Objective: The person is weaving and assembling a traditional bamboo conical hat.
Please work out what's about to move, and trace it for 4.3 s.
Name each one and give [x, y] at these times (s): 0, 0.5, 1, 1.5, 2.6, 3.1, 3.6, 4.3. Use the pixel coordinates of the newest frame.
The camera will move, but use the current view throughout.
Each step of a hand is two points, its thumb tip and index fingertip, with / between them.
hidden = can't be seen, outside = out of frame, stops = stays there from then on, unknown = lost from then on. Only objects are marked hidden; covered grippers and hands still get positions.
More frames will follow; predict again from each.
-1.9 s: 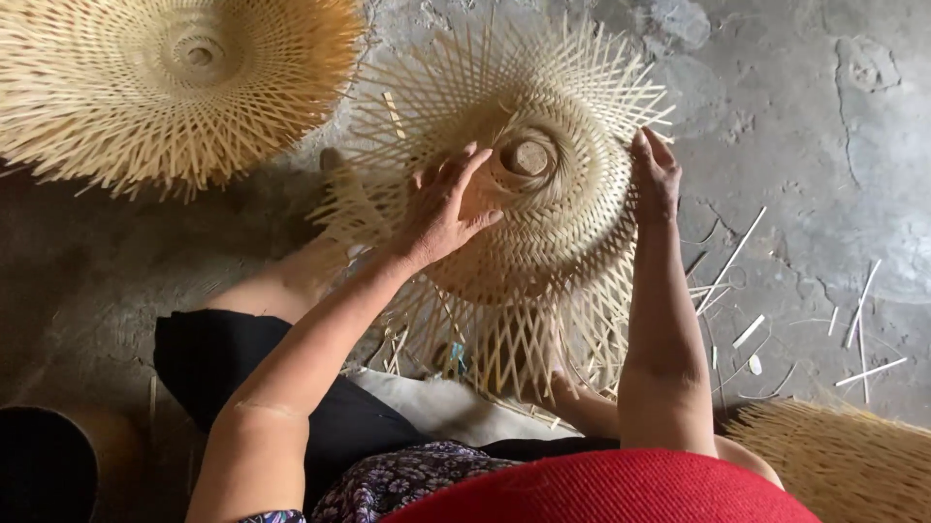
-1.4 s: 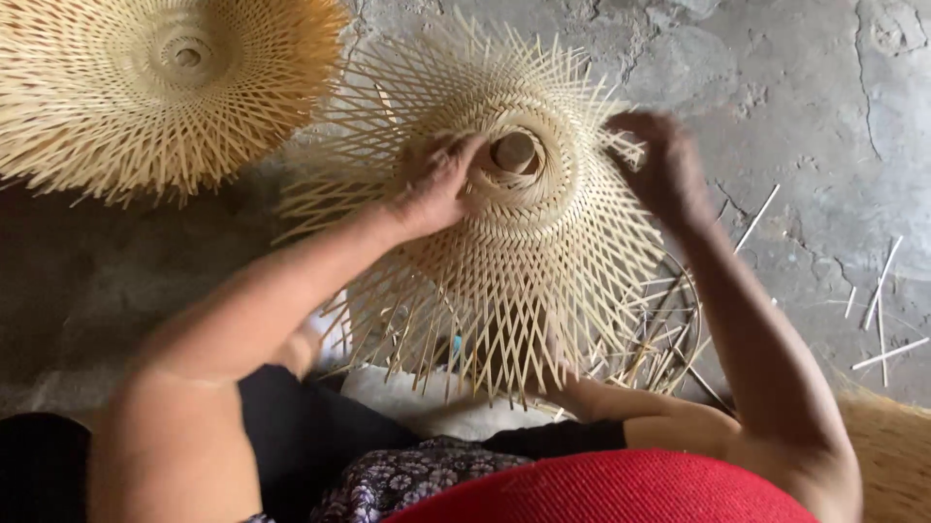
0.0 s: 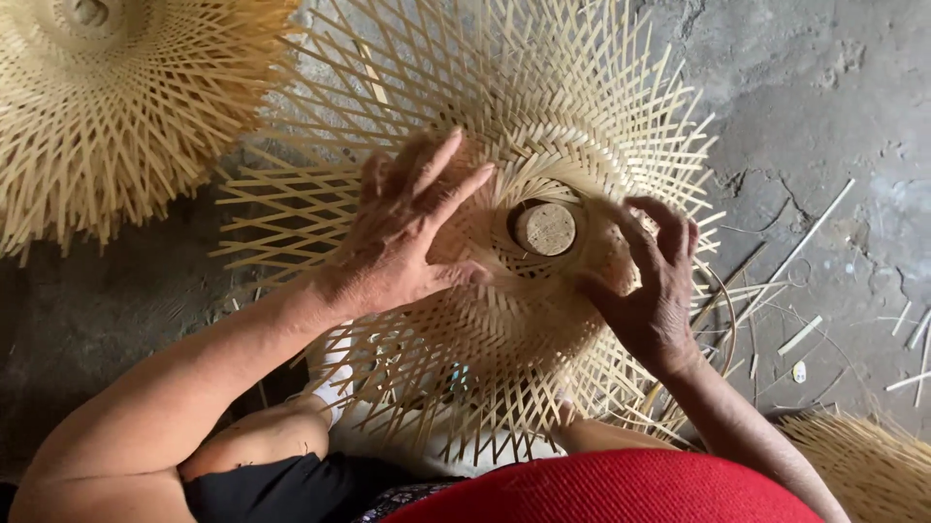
woven bamboo hat shell: [531, 230] [530, 230] [528, 225] [546, 229] [538, 220] [538, 220] [538, 215] [541, 211]
left hand: [486, 278]/[482, 167] [482, 280]/[482, 170] [525, 260]/[548, 225] [562, 263]/[584, 213] [506, 298]/[523, 154] [506, 297]/[521, 155] [508, 292]/[518, 153] [505, 290]/[514, 141]
right hand: [567, 281]/[607, 204] [558, 280]/[599, 200] [556, 279]/[601, 208] [555, 301]/[623, 193] [543, 311]/[601, 184] [548, 315]/[592, 195] [550, 316]/[593, 188] [749, 223]/[777, 196]

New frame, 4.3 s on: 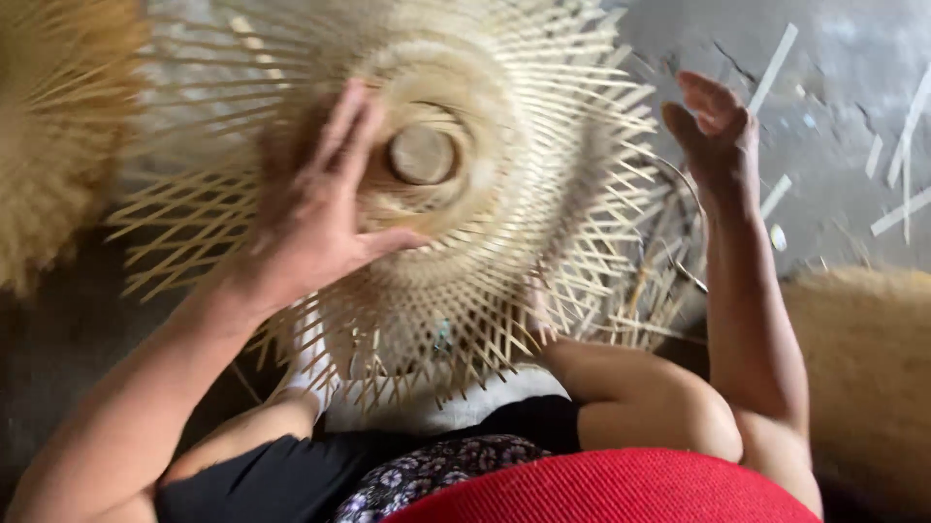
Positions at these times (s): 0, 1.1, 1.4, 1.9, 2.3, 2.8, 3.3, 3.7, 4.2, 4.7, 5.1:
woven bamboo hat shell: [422, 167] [441, 170] [448, 167] [424, 185] [422, 191] [411, 196] [423, 179] [426, 217] [446, 247] [455, 254] [442, 210]
left hand: [419, 256]/[363, 103] [418, 204]/[391, 126] [422, 217]/[399, 210] [436, 264]/[417, 275] [418, 260]/[418, 243] [426, 276]/[398, 277] [428, 285]/[407, 273] [477, 298]/[448, 308] [476, 242]/[461, 263] [473, 287]/[471, 292] [448, 193]/[426, 201]
right hand: [663, 112]/[684, 74] [653, 77]/[653, 54] [790, 88]/[766, 71] [634, 118]/[692, 16] [650, 143]/[689, 45] [652, 163]/[696, 54] [620, 73]/outside [508, 116]/outside [542, 122]/[500, 67] [524, 142]/[506, 90] [510, 291]/[531, 223]

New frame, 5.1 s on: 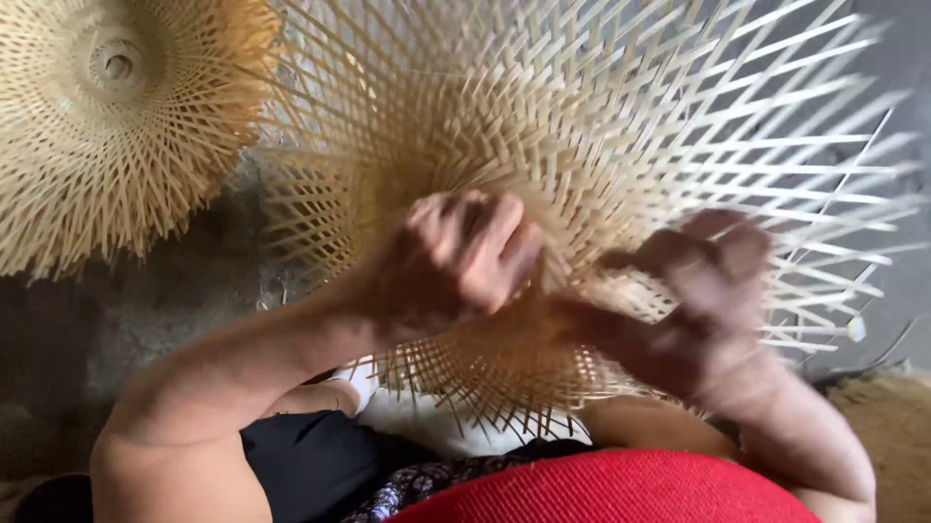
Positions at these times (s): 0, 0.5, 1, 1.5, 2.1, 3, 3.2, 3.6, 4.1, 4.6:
woven bamboo hat shell: [516, 232] [505, 216] [494, 231] [488, 220] [494, 227] [499, 236] [499, 234] [496, 229] [494, 218] [487, 211]
left hand: [524, 218]/[504, 223] [550, 210]/[532, 236] [505, 263]/[509, 250] [479, 288]/[469, 214] [475, 284]/[463, 174] [506, 203]/[502, 192] [506, 201]/[508, 179] [452, 304]/[448, 186] [433, 256]/[450, 158] [444, 282]/[443, 160]
right hand: [565, 314]/[595, 253] [551, 287]/[544, 252] [524, 303]/[523, 277] [521, 253]/[526, 229] [513, 274]/[537, 171] [524, 292]/[555, 179] [526, 290]/[557, 176] [583, 234]/[623, 138] [591, 226]/[614, 166] [558, 235]/[580, 168]

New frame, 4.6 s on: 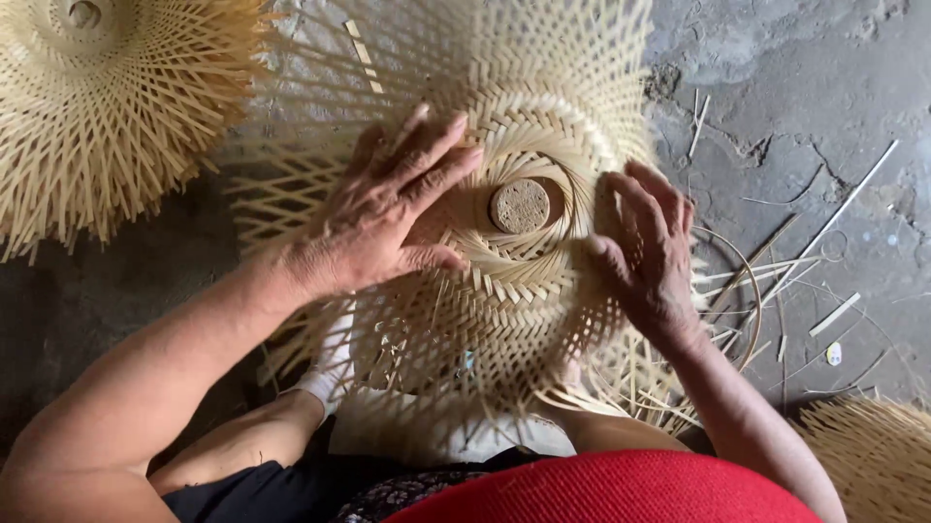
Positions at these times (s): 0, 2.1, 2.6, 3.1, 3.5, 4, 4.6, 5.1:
woven bamboo hat shell: [512, 211] hidden hidden [599, 165] [545, 164] [564, 160] [545, 155] [510, 160]
thin bamboo stick: hidden hidden outside [913, 345] [672, 202] [633, 188] [625, 209] [557, 214]
right hand: [585, 244]/[614, 174] outside outside outside [753, 243]/[758, 247] [693, 237]/[697, 222] [680, 264]/[674, 237] [604, 271]/[595, 255]

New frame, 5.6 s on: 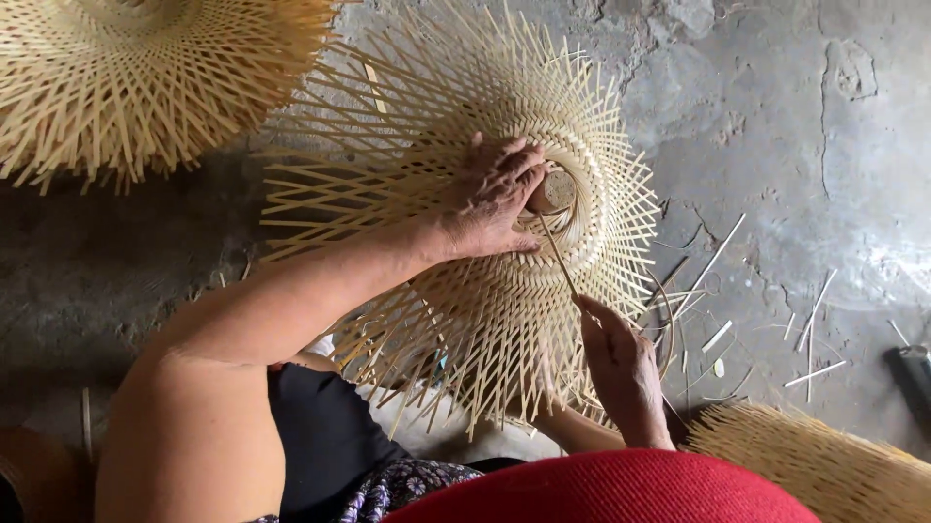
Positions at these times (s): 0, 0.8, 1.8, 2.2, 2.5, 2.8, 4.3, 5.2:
woven bamboo hat shell: [524, 203] [526, 201] [530, 205] [521, 212] [518, 211] [521, 214] [573, 209] [540, 200]
thin bamboo stick: [557, 254] [571, 259] [552, 232] [541, 234] [531, 237] [528, 242] [566, 286] [566, 286]
thin bamboo hoop: [628, 323] [628, 323] [628, 323] [628, 323] [628, 323] [628, 323] [843, 273] [531, 196]
left hand: [535, 251]/[540, 165] [538, 254]/[537, 163] [532, 260]/[551, 154] [529, 272]/[549, 165] [521, 272]/[543, 162] [519, 272]/[543, 167] [478, 174]/[483, 138] [417, 178]/[418, 150]
right hand: [586, 324]/[581, 297] [600, 314]/[592, 289] [518, 294]/[546, 251] [520, 290]/[544, 251] [509, 305]/[538, 251] [507, 307]/[529, 255] [761, 343]/[760, 338] [642, 213]/[631, 210]

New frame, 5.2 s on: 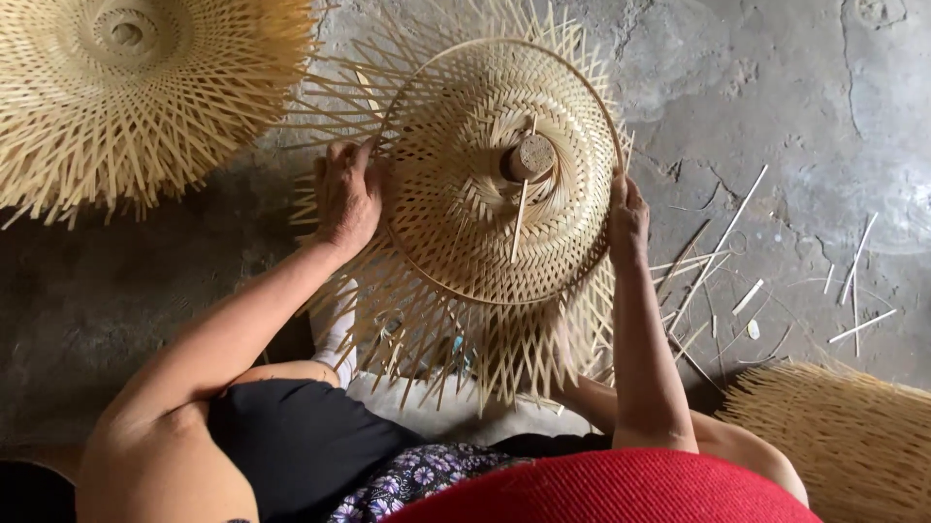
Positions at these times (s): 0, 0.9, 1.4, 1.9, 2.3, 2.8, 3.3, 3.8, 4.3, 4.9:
woven bamboo hat shell: [509, 174] [489, 186] [488, 212] [486, 224] [488, 209] [489, 221] [497, 232] [470, 227] [471, 221] [473, 206]
thin bamboo hoop: [499, 171] [486, 189] [482, 216] hidden hidden hidden hidden hidden hidden hidden
left hand: [376, 166]/[373, 138] [348, 189]/[340, 170] [411, 69]/[422, 54] [410, 110]/[431, 115] [407, 107]/[422, 124] [502, 81]/[522, 17] [610, 135]/[612, 121] [551, 63]/[569, 47] [346, 135]/[377, 143] [322, 195]/[357, 191]
right hand: [622, 175]/[613, 174] [625, 192]/[625, 176] [621, 136]/[593, 113] [585, 168]/[558, 160] [588, 169]/[555, 157] [594, 170]/[555, 153] [596, 171]/[558, 166] [590, 182]/[559, 165] [573, 162]/[548, 153] [572, 153]/[537, 140]

